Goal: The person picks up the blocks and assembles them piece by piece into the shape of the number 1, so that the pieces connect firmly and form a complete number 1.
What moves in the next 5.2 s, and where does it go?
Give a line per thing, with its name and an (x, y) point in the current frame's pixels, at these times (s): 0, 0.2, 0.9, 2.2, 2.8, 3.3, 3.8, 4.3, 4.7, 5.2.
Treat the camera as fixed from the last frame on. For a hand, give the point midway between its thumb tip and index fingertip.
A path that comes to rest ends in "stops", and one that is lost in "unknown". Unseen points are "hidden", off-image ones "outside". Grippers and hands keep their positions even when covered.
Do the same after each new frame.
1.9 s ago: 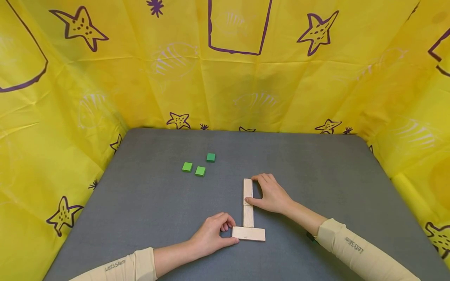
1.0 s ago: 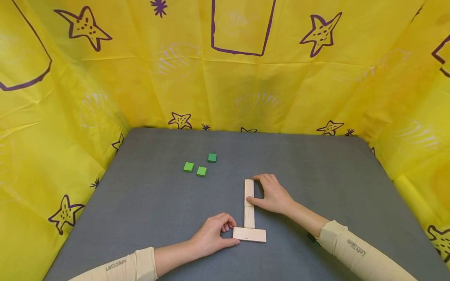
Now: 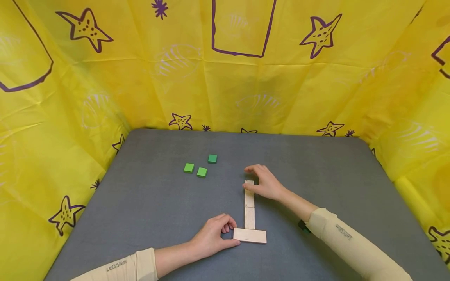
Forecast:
dark green square block: (212, 158) (212, 158) (212, 158) (212, 158) (212, 158) (212, 158) (215, 158) (218, 158) (223, 161) (230, 164)
right hand: (242, 180) (240, 177) (233, 169) (216, 161) (213, 160) (211, 160) (214, 160) (218, 160) (223, 163) (229, 166)

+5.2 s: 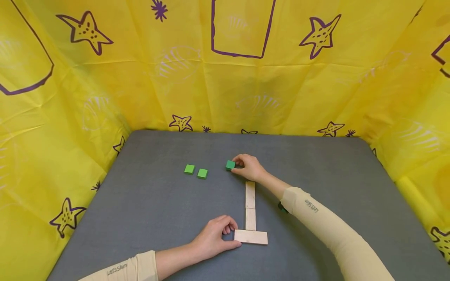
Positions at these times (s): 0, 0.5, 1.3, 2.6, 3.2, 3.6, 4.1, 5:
dark green square block: (230, 165) (236, 168) (244, 172) (247, 176) stops
left hand: (237, 240) (237, 240) (237, 240) (237, 240) (237, 240) (236, 240) (237, 239) (227, 207)
right hand: (230, 167) (236, 170) (244, 175) (247, 178) stops

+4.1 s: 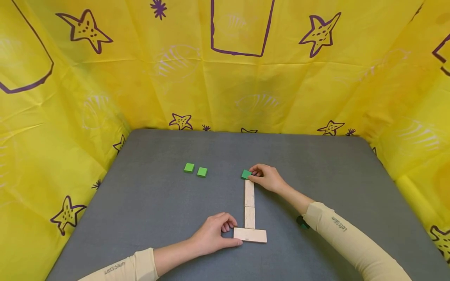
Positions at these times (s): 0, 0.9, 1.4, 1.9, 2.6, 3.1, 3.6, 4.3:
left hand: (237, 238) (226, 206) (215, 187) (207, 179) (198, 173) stops

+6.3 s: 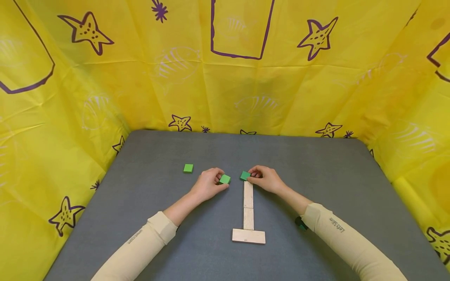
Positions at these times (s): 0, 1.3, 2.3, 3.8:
light green square block: (225, 180) (235, 180) stops
left hand: (223, 181) (234, 182) stops

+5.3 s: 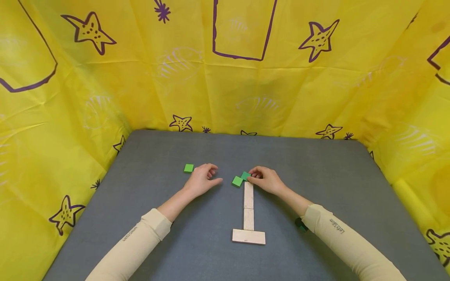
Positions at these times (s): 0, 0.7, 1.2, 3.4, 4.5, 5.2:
light green square block: (188, 168) (188, 168) (188, 168) (189, 168) (199, 171) (211, 177)
left hand: (217, 176) (199, 171) (191, 169) (186, 169) (196, 173) (209, 179)

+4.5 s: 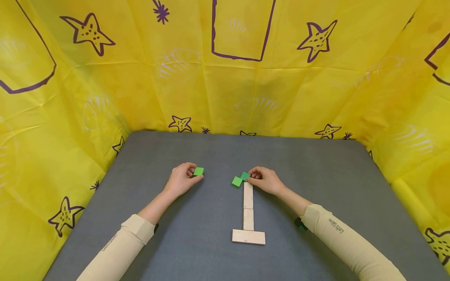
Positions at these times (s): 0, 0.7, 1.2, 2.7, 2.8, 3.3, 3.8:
light green square block: (198, 172) (211, 177) (220, 181) (229, 187) stops
left hand: (196, 173) (209, 179) (219, 183) (228, 189) stops

